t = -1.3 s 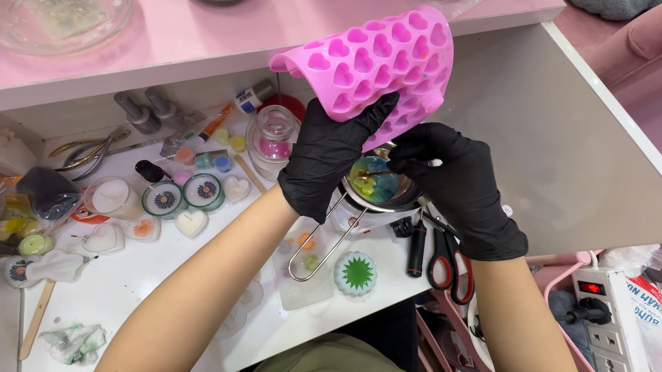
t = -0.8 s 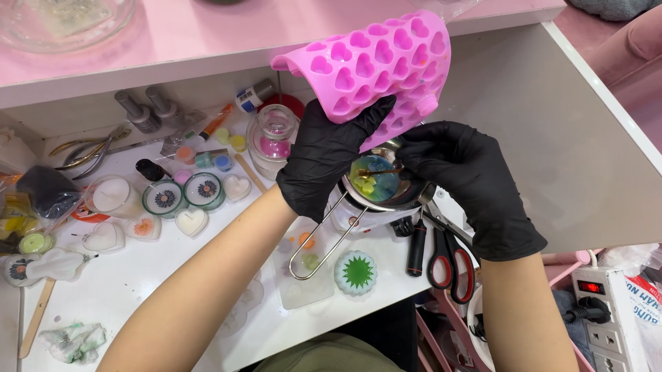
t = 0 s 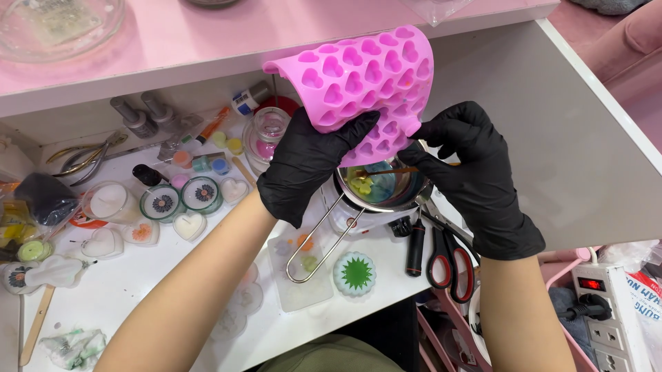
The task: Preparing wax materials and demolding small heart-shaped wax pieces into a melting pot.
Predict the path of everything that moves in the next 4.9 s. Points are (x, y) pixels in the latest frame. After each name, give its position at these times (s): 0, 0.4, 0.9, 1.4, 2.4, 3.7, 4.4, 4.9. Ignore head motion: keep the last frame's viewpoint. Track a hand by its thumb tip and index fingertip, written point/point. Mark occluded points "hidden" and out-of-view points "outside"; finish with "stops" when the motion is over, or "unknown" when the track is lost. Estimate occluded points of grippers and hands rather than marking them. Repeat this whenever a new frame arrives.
pink silicone heart mold: (367, 91) (367, 90) (370, 90) (368, 86) (367, 93) (373, 108) (367, 105) (361, 104)
right hand: (407, 155)/(420, 137) (414, 164)/(422, 151) (406, 163)/(410, 154) (412, 159)/(422, 151) (408, 152)/(414, 132) (410, 126)/(414, 103) (401, 138)/(403, 121) (425, 131)/(424, 119)

